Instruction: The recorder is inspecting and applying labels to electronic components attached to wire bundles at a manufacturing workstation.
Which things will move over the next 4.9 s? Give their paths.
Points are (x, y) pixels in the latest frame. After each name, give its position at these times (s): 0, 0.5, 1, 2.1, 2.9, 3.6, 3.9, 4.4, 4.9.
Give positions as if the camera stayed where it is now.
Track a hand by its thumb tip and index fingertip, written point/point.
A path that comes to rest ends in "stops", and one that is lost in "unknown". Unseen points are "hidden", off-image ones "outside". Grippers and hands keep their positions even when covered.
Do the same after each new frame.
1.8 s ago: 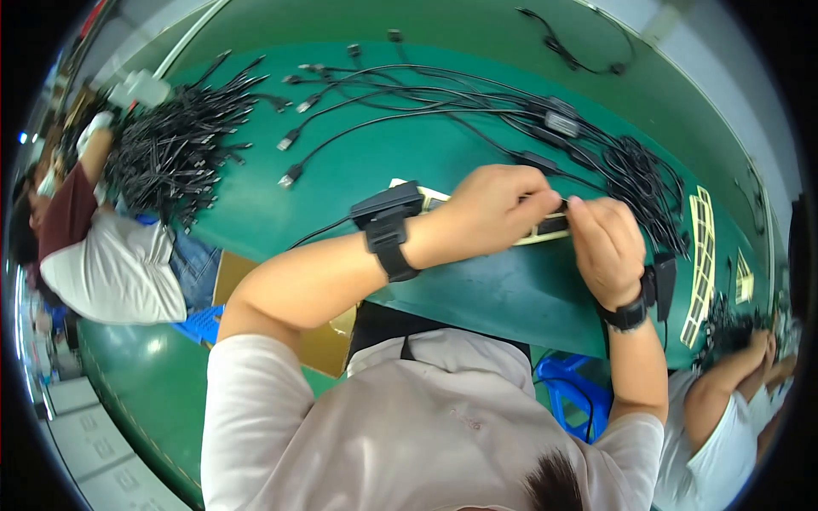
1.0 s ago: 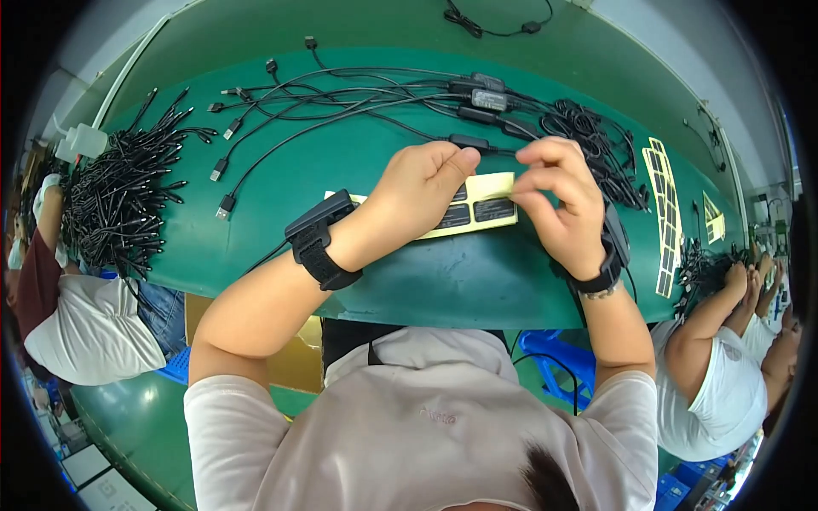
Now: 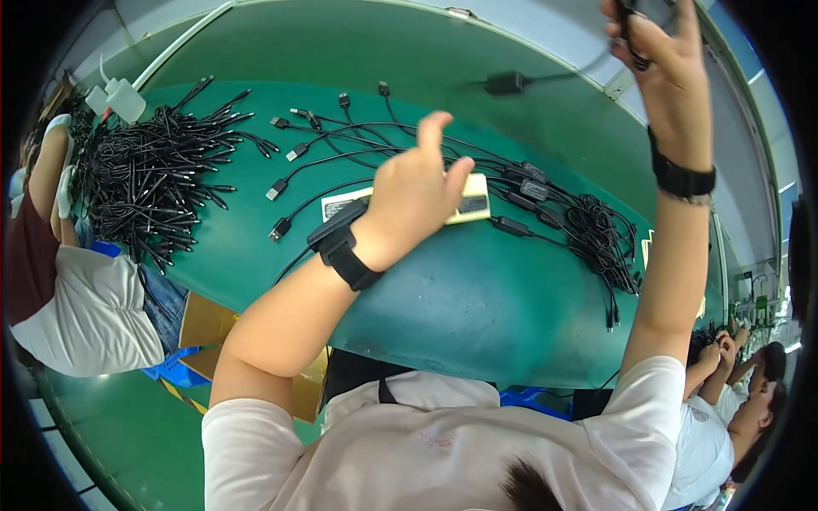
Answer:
yellow sheet of black labels: (415, 204) (463, 247) (325, 256) (432, 271) (436, 271) stops
black USB cable with inline module: (506, 83) (586, 201) (554, 280) (527, 272) stops
small black printed label: (472, 203) (488, 261) hidden hidden hidden hidden hidden hidden hidden
left hand: (472, 166)/(451, 122) (513, 228)/(500, 211) (350, 219)/(332, 219) (505, 283)/(514, 255) (501, 282)/(509, 253) (505, 284)/(509, 256) stops

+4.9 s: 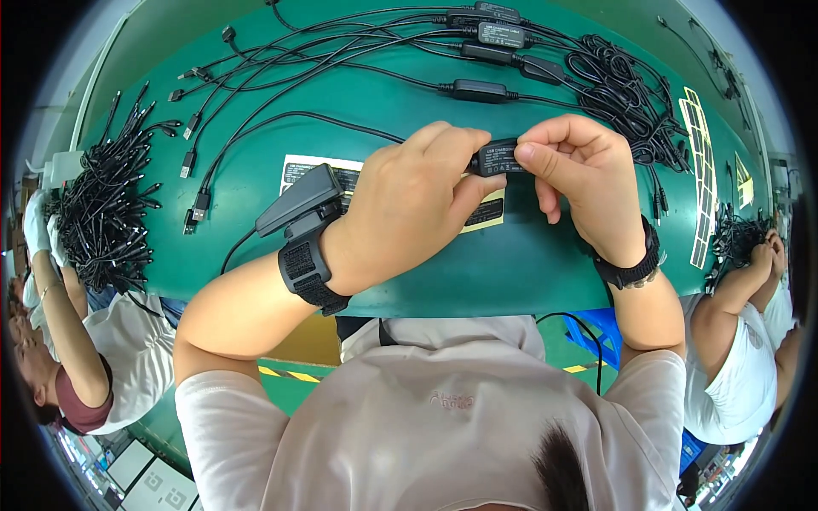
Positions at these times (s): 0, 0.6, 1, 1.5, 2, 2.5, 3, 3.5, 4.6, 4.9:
right hand: (520, 149)/(521, 149) (517, 150)/(520, 147) (517, 150)/(521, 142) (543, 194)/(544, 181) (530, 146)/(527, 140) (530, 150)/(526, 143) (529, 150)/(525, 144) (525, 151)/(522, 145) (569, 105)/(523, 120) (564, 112)/(536, 117)

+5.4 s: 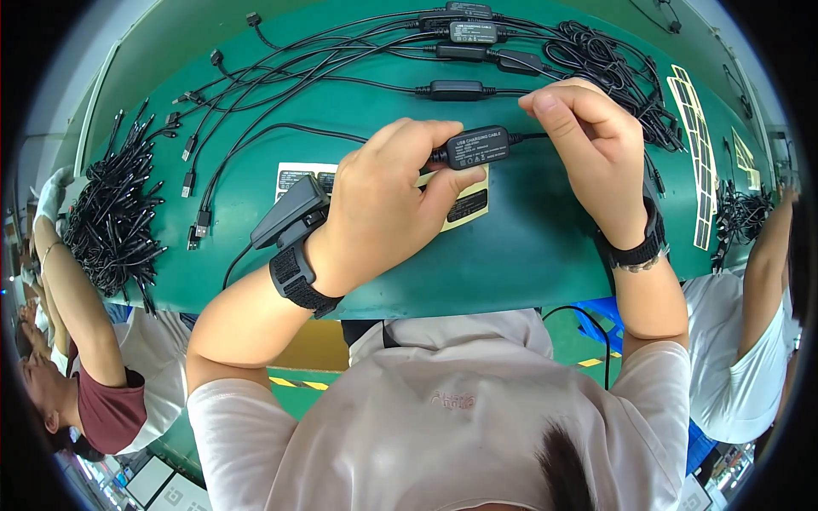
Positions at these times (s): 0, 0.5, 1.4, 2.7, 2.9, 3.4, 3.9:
yellow sheet of black labels: (377, 192) (379, 189) (384, 164) (349, 153) (311, 114) (332, 134) (383, 208)
black USB cable with inline module: (477, 147) (485, 150) (437, 95) (474, 66) (506, 26) (459, 32) (459, 32)
black USB cable with inline module: (675, 26) (675, 26) (675, 26) (675, 26) (675, 26) (675, 26) outside
small black printed label: (478, 147) (486, 146) (438, 95) (474, 66) (506, 26) (459, 28) (459, 28)
small black printed label: hidden hidden (436, 159) (397, 141) (343, 98) (375, 118) (449, 225)
left hand: (474, 173)/(454, 130) (472, 173)/(459, 134) (436, 123)/(409, 80) (387, 94)/(373, 66) (321, 59)/(316, 45) (345, 53)/(353, 43) (436, 128)/(453, 110)
right hand: (535, 102)/(531, 101) (467, 165)/(505, 138) (570, 103)/(579, 104) (610, 80)/(618, 85) (617, 52)/(628, 53) (596, 11)/(601, 7) outside

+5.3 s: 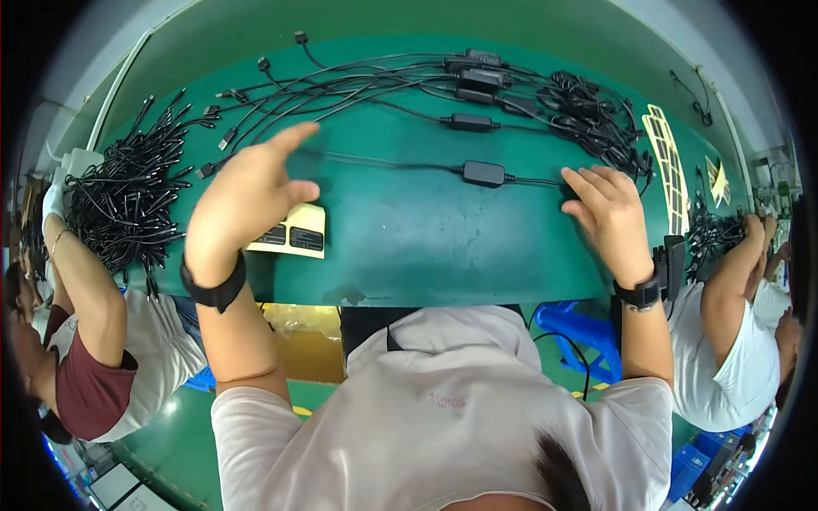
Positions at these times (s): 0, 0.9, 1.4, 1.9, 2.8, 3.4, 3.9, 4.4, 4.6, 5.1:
yellow sheet of black labels: (279, 233) (438, 179) (457, 180) (382, 193) (472, 206) (476, 203) (475, 204) (476, 203) (478, 202) (468, 207)
black USB cable with inline module: (483, 174) (478, 119) (478, 119) (478, 119) (507, 163) (502, 161) (501, 161) (499, 160) (499, 160) (503, 153)
small black printed label: (305, 239) (488, 161) (486, 162) (514, 109) (537, 50) (502, 163) (500, 161) (496, 162) (495, 161) (499, 154)
left hand: (312, 191)/(313, 144) (463, 166)/(477, 111) (467, 155)/(475, 135) (427, 110)/(427, 130) (487, 186)/(485, 149) (486, 181)/(479, 149) (485, 182)/(474, 151) (486, 183)/(478, 151) (485, 183)/(478, 151) (484, 172)/(478, 139)
right hand: (581, 197)/(576, 171) (486, 176)/(479, 128) (501, 158)/(495, 129) (528, 150)/(530, 128) (522, 151)/(541, 72) (522, 153)/(518, 153) (518, 152)/(513, 152) (514, 153)/(513, 153) (512, 155)/(510, 153) (548, 130)/(550, 127)

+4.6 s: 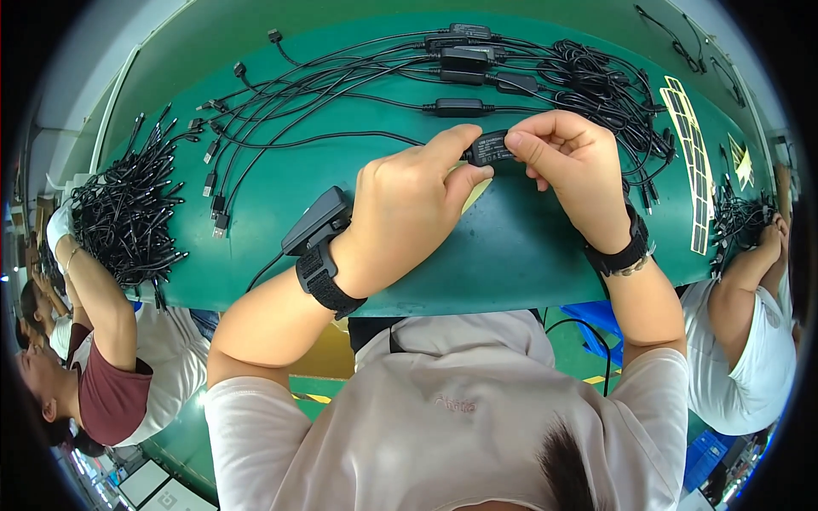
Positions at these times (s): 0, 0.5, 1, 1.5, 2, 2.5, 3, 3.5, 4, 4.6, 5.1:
yellow sheet of black labels: (473, 195) (460, 202) (466, 202) (426, 190) (401, 197) (366, 171) (388, 179) (424, 182) (427, 192) (399, 158) (382, 184)
black USB cable with inline module: (492, 147) (495, 138) (503, 144) (470, 99) (457, 96) (457, 94) (475, 89) stops
black USB cable with inline module: (679, 47) (679, 47) (679, 47) (679, 47) (679, 47) (679, 47) (679, 47) (679, 47) (679, 47) outside outside
small black printed label: (492, 147) (495, 138) (496, 145) (471, 99) (458, 94) (457, 89) hidden hidden hidden hidden hidden
small black printed label: hidden hidden hidden hidden hidden hidden hidden (469, 142) (471, 138) outside outside
left hand: (481, 173)/(469, 136) (479, 160)/(468, 123) (481, 163)/(479, 125) (446, 119)/(445, 78) (435, 117)/(422, 92) (386, 90)/(367, 70) (410, 68)/(412, 67) (454, 144)/(459, 66) (460, 124)/(461, 106) (397, 109)/(377, 54) (379, 105)/(392, 78)
right hand: (511, 139)/(509, 136) (553, 107)/(555, 104) (507, 149)/(500, 129) (578, 125)/(586, 120) (566, 116)/(573, 112) (554, 109)/(559, 100) (566, 133)/(564, 79) (494, 114)/(492, 88) (489, 132)/(485, 109) (592, 4)/outside outside

